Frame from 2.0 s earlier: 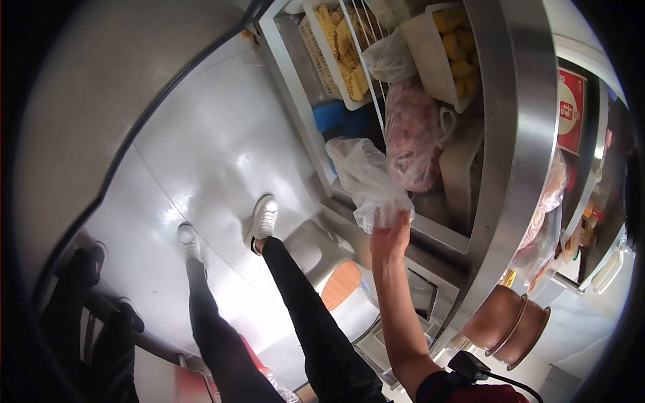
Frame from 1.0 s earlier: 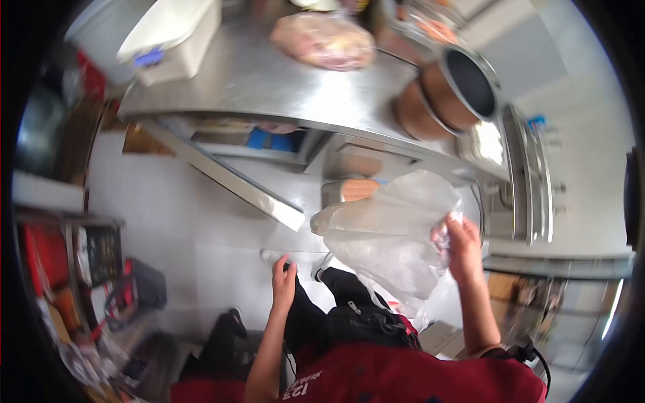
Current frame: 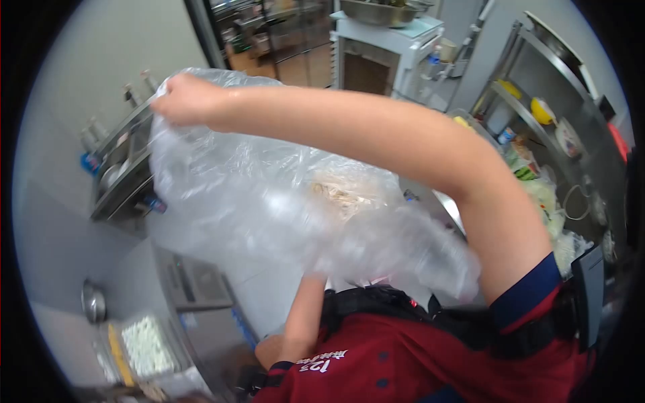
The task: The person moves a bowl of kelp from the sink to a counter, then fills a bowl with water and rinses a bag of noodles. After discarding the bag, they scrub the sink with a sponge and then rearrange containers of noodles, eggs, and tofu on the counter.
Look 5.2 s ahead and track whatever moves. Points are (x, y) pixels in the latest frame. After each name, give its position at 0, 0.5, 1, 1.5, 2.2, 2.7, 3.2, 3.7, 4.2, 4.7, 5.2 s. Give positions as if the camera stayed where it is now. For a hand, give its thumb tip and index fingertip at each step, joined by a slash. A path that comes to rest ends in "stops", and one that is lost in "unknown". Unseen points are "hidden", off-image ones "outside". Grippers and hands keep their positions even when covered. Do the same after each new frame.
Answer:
large clear plastic bag: (292, 196) (327, 149) (406, 191) (323, 236) (371, 238) (369, 242) (373, 249) (378, 237) (378, 254) (359, 221) hidden
small clear food bag: (345, 196) (371, 161) (374, 218) (406, 267) (426, 336) (415, 330) (428, 313) (431, 310) (447, 301) (383, 246) (239, 143)
yellow noodle strips: (345, 196) (374, 157) (374, 218) (406, 267) (426, 336) (415, 330) (428, 313) (431, 310) (447, 301) (383, 246) (239, 143)
left hand: (317, 219)/(337, 215) (334, 186)/(352, 192) (344, 196)/(356, 203) (266, 226)/(268, 224) (386, 267)/(390, 261) (388, 259)/(386, 254) (379, 266)/(378, 250) (381, 259)/(383, 242) (375, 263)/(375, 263) (348, 235)/(350, 234) (198, 155)/(212, 156)
right hand: (154, 108)/(169, 108) (373, 169)/(374, 159) (392, 219)/(386, 215) (422, 274)/(423, 269) (440, 336)/(437, 336) (430, 322)/(430, 324) (439, 308)/(439, 306) (444, 308)/(436, 304) (439, 299)/(448, 300) (386, 246)/(394, 242) (252, 139)/(255, 137)

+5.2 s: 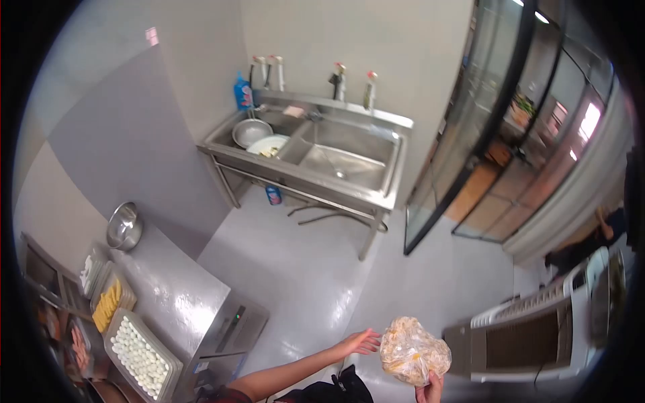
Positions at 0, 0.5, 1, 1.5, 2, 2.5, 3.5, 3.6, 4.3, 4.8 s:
small clear food bag: (413, 352) (326, 178) (266, 131) (255, 134) stops
yellow noodle strips: (413, 352) (326, 178) (266, 131) (255, 134) (250, 133) (256, 133) (251, 132) (252, 132) (255, 128) (252, 133)
left hand: (371, 330)/(380, 338) (250, 271)/(259, 273) (215, 169)/(225, 174) (216, 137)/(221, 141) (249, 134)/(250, 128) (256, 139)/(256, 131) (250, 128)/(249, 133) (248, 127)/(249, 133) (250, 135)/(251, 132) (245, 133)/(245, 132)
right hand: (428, 375)/(430, 365) (340, 175)/(341, 172) (270, 124)/(273, 124) (267, 129)/(269, 128) (254, 134)/(261, 132) (261, 131)/(267, 128) (255, 135)/(255, 133) (256, 133)/(256, 131) (255, 132)/(254, 129) (272, 129)/(272, 128)

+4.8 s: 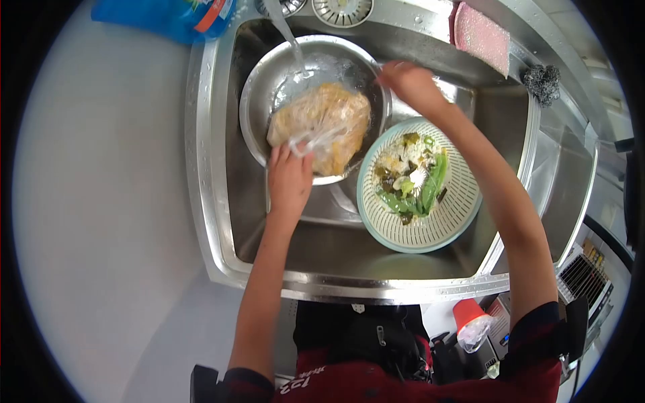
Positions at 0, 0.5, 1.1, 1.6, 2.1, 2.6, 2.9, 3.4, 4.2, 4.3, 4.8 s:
small clear food bag: (321, 126) (323, 123) (312, 104) (321, 125) (314, 128) (317, 112) (322, 121) (310, 124) (313, 128) (317, 125) (317, 109)
yellow noodle strips: (321, 126) (323, 123) (310, 99) (321, 125) (314, 128) (317, 109) (320, 121) (310, 124) (314, 132) (319, 127) (322, 105)
left hand: (308, 153)/(305, 149) (320, 138)/(308, 142) (322, 147)/(318, 134) (319, 141)/(311, 143) (303, 146)/(297, 147) (329, 136)/(313, 125) (332, 129)/(327, 134) (301, 145)/(289, 140) (292, 125)/(294, 109) (294, 119)/(292, 102) (303, 114)/(302, 101)
right hand: (388, 83)/(386, 77) (339, 116)/(333, 108) (332, 127)/(324, 113) (348, 118)/(345, 108) (355, 111)/(345, 98) (330, 132)/(333, 127) (348, 107)/(350, 99) (341, 110)/(334, 100) (343, 97)/(359, 103) (355, 87)/(368, 82) (321, 133)/(327, 126)

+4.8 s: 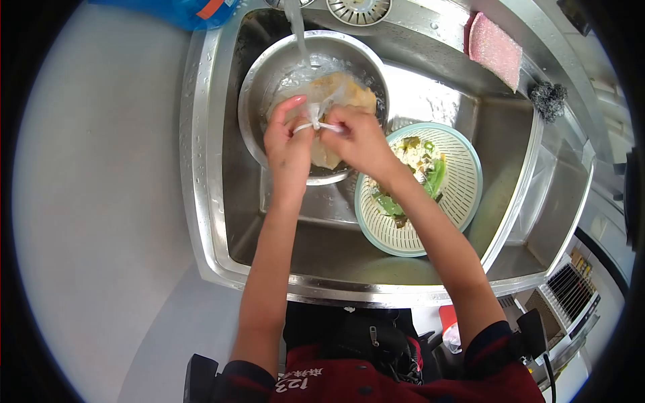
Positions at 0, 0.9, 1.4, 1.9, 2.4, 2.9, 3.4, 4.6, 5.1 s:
small clear food bag: (322, 111) (323, 107) (327, 115) (310, 104) (324, 124) (318, 106) (310, 116) (510, 340) hidden
yellow noodle strips: (328, 106) (326, 106) (331, 117) (312, 107) (323, 121) (320, 103) (345, 120) stops
left hand: (307, 115)/(307, 100) (330, 145)/(336, 148) (260, 157)/(267, 142) (258, 89)/(275, 87) (295, 132)/(282, 122) (274, 118)/(277, 115) (252, 149)/(251, 133) (441, 235)/(439, 215) unknown
right hand: (325, 136)/(332, 129) (357, 119)/(355, 131) (417, 83)/(410, 84) (354, 67)/(355, 75) (348, 84)/(360, 82) (353, 60)/(351, 61) (368, 108)/(370, 69) (502, 349)/(508, 339) unknown

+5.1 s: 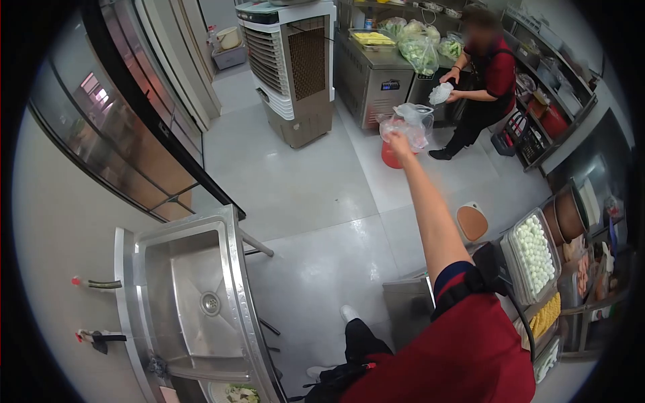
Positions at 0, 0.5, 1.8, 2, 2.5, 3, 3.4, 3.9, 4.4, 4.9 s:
pale green colander with vegetable scraps: (232, 393) (232, 393) outside outside outside (252, 396) (248, 399) outside outside (243, 395)

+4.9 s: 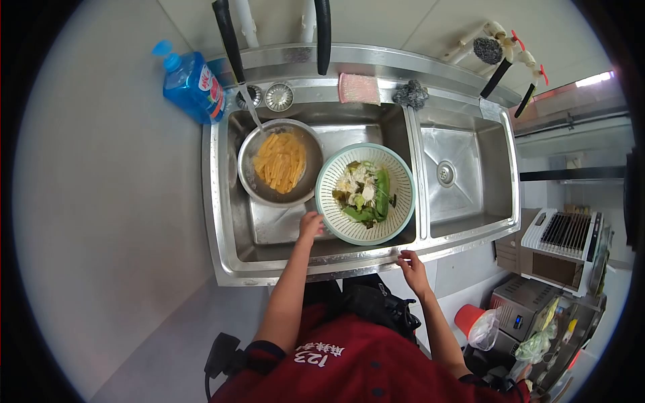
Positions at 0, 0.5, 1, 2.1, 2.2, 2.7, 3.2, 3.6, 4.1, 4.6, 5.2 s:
pink sponge: (359, 89) (359, 89) (359, 89) (359, 89) (359, 89) (359, 89) (359, 89) (359, 89) (358, 87) (437, 137) (473, 148)
left hand: (323, 215)/(316, 213) (319, 211)/(316, 206) (331, 222)/(327, 212) (385, 272)/(386, 270) (387, 278)/(388, 277) unknown
right hand: (400, 260)/(403, 252) (406, 257)/(409, 248) (412, 262)/(414, 254) (493, 241)/(491, 237) (496, 233)/(493, 229) unknown

